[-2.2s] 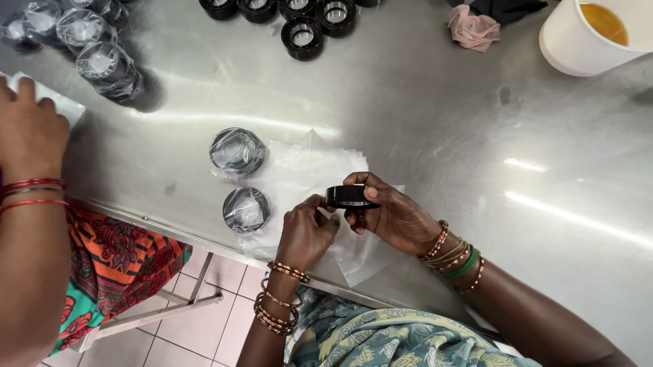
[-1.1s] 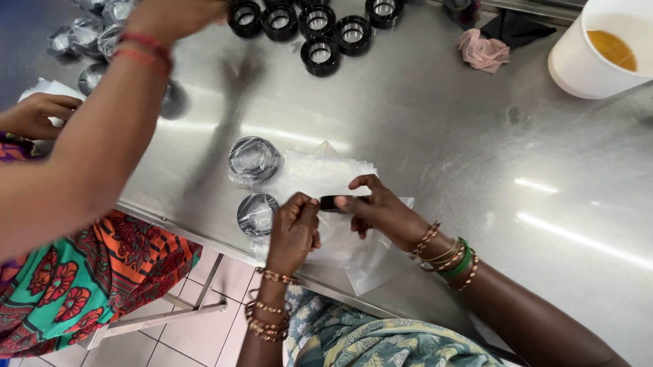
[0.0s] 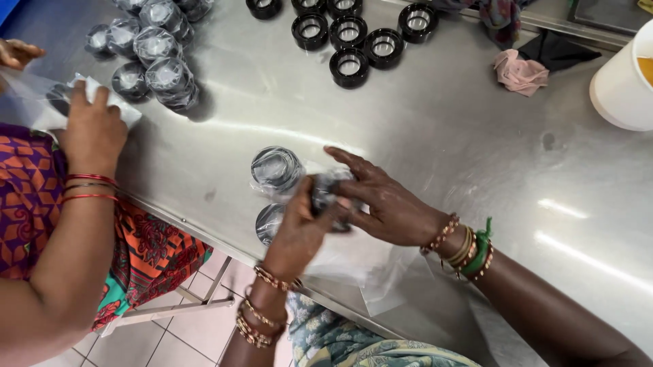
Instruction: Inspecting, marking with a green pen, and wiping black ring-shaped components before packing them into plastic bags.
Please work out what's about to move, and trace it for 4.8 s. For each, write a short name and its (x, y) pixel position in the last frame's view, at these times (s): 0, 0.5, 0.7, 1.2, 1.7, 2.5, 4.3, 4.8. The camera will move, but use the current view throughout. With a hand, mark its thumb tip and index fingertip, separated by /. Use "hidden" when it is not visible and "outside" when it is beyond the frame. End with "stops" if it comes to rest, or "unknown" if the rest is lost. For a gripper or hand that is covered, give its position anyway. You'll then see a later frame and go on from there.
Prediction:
black ring: (332, 199) (270, 177) (265, 178) (265, 178) (265, 178) hidden hidden hidden
clear plastic bag: (332, 197) (270, 177) (265, 178) (265, 178) (265, 178) hidden hidden hidden
black ring: (349, 67) (340, 75) (333, 77) (381, 157) (366, 238) (384, 242) (437, 167) (437, 167)
clear plastic bag: hidden hidden (333, 222) (336, 228) (355, 249) (376, 208) (437, 167) (437, 167)
bunch of three black rings: hidden hidden hidden hidden hidden outside outside (583, 313)
left hand: (346, 198)/(339, 178) (314, 217)/(298, 179) (373, 267)/(350, 227) (357, 252)/(354, 258) (345, 220)/(346, 240) (324, 218)/(326, 216) unknown
right hand: (337, 212)/(332, 201) (320, 96)/(331, 54) (326, 95)/(334, 55) (371, 178)/(385, 141) (385, 224)/(380, 225) (426, 233)/(414, 202) outside outside/(651, 325)

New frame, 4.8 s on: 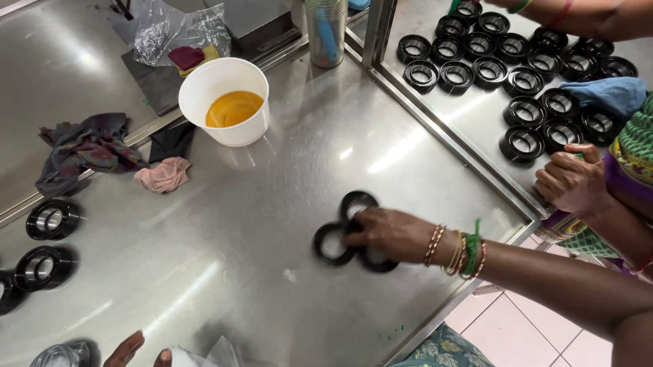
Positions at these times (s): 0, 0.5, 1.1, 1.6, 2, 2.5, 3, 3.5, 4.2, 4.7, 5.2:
bunch of three black rings: (357, 234) (328, 281) (293, 279) (236, 299) (236, 281) (254, 286) (266, 276) (266, 279) (272, 270) stops
bunch of three black rings: (441, 67) (441, 76) (457, 63) (349, 259) (340, 268) (342, 272) (347, 276) (350, 268) (348, 248) stops
pair of black rings: hidden hidden hidden hidden hidden (440, 41) (435, 51) (419, 115) (343, 174) stops
pair of black rings: hidden hidden hidden hidden hidden hidden hidden hidden (530, 74) (498, 60) (461, 64)
right hand: (377, 235)/(346, 229) (423, 82)/(443, 64) (446, 76)/(453, 63) (359, 268)/(342, 245) (430, 197)/(430, 183) (449, 107)/(460, 91) (422, 56)/(437, 46) (408, 121)/(401, 117) (443, 169)/(445, 155) (473, 67)/(497, 48) (447, 66)/(459, 66)

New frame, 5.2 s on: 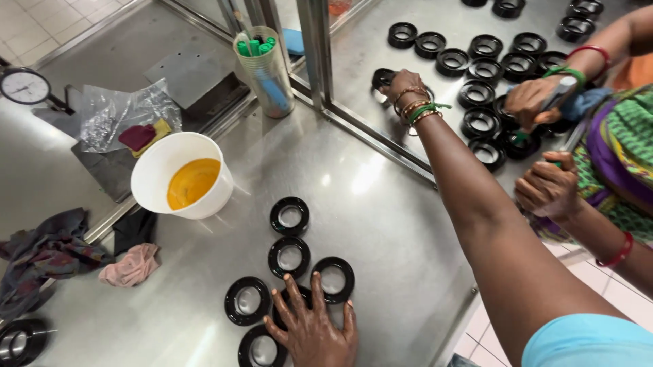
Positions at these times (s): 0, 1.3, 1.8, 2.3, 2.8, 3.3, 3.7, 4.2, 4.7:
bunch of three black rings: (315, 304) (315, 304) (315, 304) (308, 304) (300, 309) (295, 313) (295, 313) (295, 313) hidden
pair of black rings: (289, 236) (289, 236) (289, 236) (270, 244) (258, 243) stops
pair of black rings: (394, 90) (337, 235) (337, 235) (313, 249) (303, 251) (299, 252) (299, 252) (299, 252) hidden
bunch of three black rings: hidden (482, 145) (448, 179) (371, 229) (358, 237) stops
pair of black rings: hidden hidden hidden hidden (486, 106) (456, 129) (367, 158) (313, 191) (311, 206)
left hand: (347, 304)/(315, 277) (343, 297)/(308, 271) (349, 291)/(310, 265) (363, 274)/(325, 224) (349, 268)/(309, 228) (347, 267)/(306, 225) (346, 270)/(305, 228) (344, 275)/(304, 234) (341, 295)/(303, 255)
right hand: (384, 92)/(395, 89) (482, 154)/(480, 118) (453, 183)/(432, 165) (369, 236)/(349, 216) (446, 117)/(477, 92) (447, 144)/(451, 128) (365, 173)/(362, 157) (298, 215)/(304, 195) (402, 155)/(409, 135)

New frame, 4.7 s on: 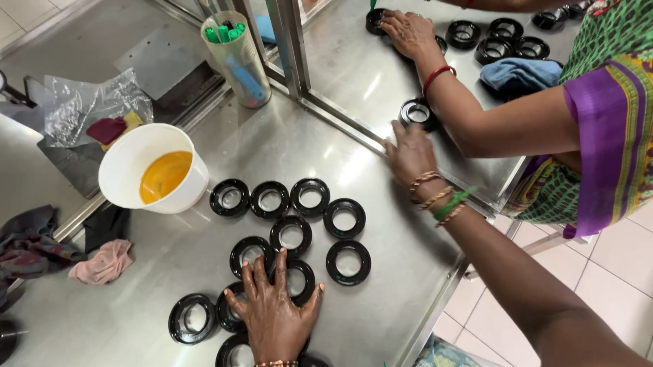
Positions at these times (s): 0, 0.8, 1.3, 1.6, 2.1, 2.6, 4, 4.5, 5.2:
bunch of three black rings: (220, 327) (221, 322) (221, 322) (221, 322) (221, 322) (221, 322) (206, 335) (198, 336) (198, 336)
pair of black rings: (290, 199) (290, 199) (290, 199) (290, 199) (290, 199) (290, 199) (265, 238) stops
black ring: (418, 114) (418, 114) (419, 124) (470, 97) (479, 81) (479, 81) hidden hidden hidden
pair of black rings: hidden hidden (372, 91) (372, 91) (372, 91) (372, 90) (290, 201) (276, 200) (276, 200)
bunch of three black rings: hidden hidden hidden hidden hidden hidden hidden (387, 102) (368, 100)
left hand: (321, 287)/(282, 247) (321, 286)/(282, 249) (319, 288)/(282, 252) (319, 288)/(281, 251) (321, 289)/(282, 254) (320, 287)/(281, 250) (303, 326)/(258, 288) (300, 327)/(257, 291) (300, 331)/(258, 294)
right hand: (383, 144)/(390, 123) (431, 139)/(434, 133) (421, 144)/(429, 128) (459, 111)/(468, 99) (372, 110)/(380, 85) (343, 103)/(356, 94) (272, 225)/(283, 200) (367, 163)/(373, 144) (380, 108)/(351, 89)

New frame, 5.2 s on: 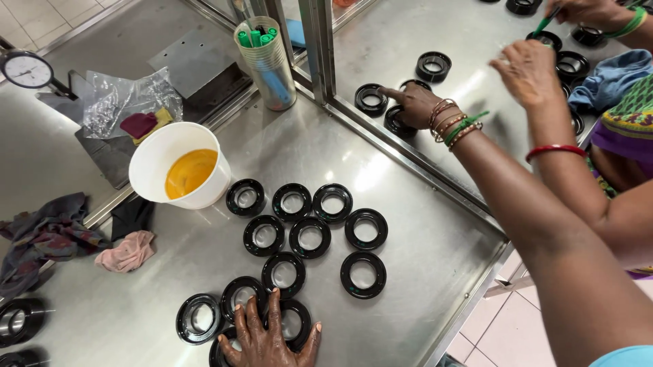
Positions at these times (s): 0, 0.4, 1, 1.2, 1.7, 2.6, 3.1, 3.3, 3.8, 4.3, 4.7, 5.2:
bunch of three black rings: (337, 259) (337, 259) (334, 259) (320, 275) (298, 305) hidden hidden hidden hidden hidden hidden hidden
pair of black rings: (287, 236) (287, 236) (287, 236) (287, 236) (287, 236) (253, 245) (250, 253) (259, 256) stops
pair of black rings: (312, 202) (312, 202) (312, 202) (312, 202) (312, 202) (262, 206) (281, 212) (283, 218) stops
bunch of three black rings: (396, 104) (404, 113) (398, 209) (372, 216) (332, 266) stops
black ring: (434, 66) (434, 66) (434, 66) (434, 66) (416, 71) (391, 150) (368, 222) stops
left hand: (314, 326)/(275, 287) (318, 326)/(275, 287) (396, 270)/(355, 205) (369, 281)/(328, 217) (334, 302)/(294, 253) (338, 298)/(298, 255) (334, 300)/(285, 266) (336, 299)/(289, 270) (336, 303)/(290, 274) (333, 307)/(288, 274) (332, 310)/(287, 278) (333, 308)/(288, 280)
right hand: (406, 113)/(378, 92) (410, 124)/(393, 111) (409, 236)/(387, 208) (384, 245)/(357, 216) (410, 82)/(409, 62) (272, 197)/(271, 181) (243, 246)/(241, 223) (321, 170)/(317, 149) (402, 148)/(408, 143) (404, 79)/(405, 67) (393, 103)/(363, 91) (399, 109)/(386, 102)

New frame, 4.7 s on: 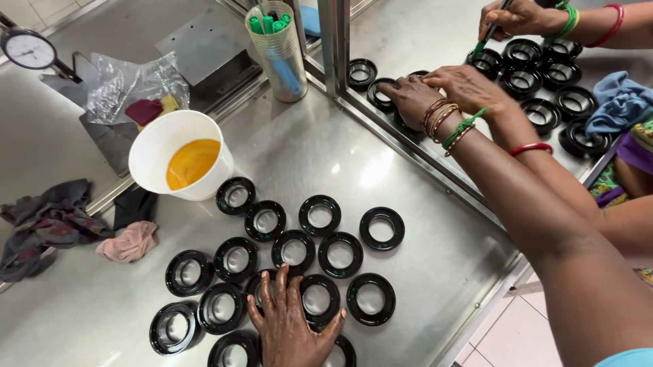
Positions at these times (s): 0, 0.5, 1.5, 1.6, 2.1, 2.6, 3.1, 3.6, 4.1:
pair of black rings: (396, 105) (403, 102) (328, 169) (328, 169) (328, 169) (334, 166) (319, 185) (319, 190) (317, 192)
pair of black rings: hidden hidden (426, 102) (421, 115) (382, 200) (388, 207) (388, 226) (387, 232) (387, 232)
black ring: hidden hidden hidden hidden (455, 133) (464, 134) (382, 156) (358, 173) (358, 173)
black ring: (360, 73) (360, 73) (360, 73) (360, 73) (360, 73) (360, 73) (360, 73) (360, 73) (367, 58)
black ring: hidden hidden hidden hidden hidden (446, 98) (446, 98) (435, 83) (394, 72)
left hand: (340, 311)/(294, 276) (340, 309)/(294, 278) (340, 313)/(293, 277) (340, 313)/(293, 277) (378, 217)/(339, 183) (382, 185)/(350, 151) (377, 209)/(336, 169) (372, 217)/(336, 177) (368, 217)/(332, 179)
right hand: (408, 100)/(377, 86) (414, 107)/(401, 99) (416, 99)/(410, 75) (405, 117)/(399, 93) (388, 191)/(379, 167) (463, 150)/(458, 133) (384, 175)/(379, 158) (394, 86)/(407, 63) (366, 67)/(371, 58)

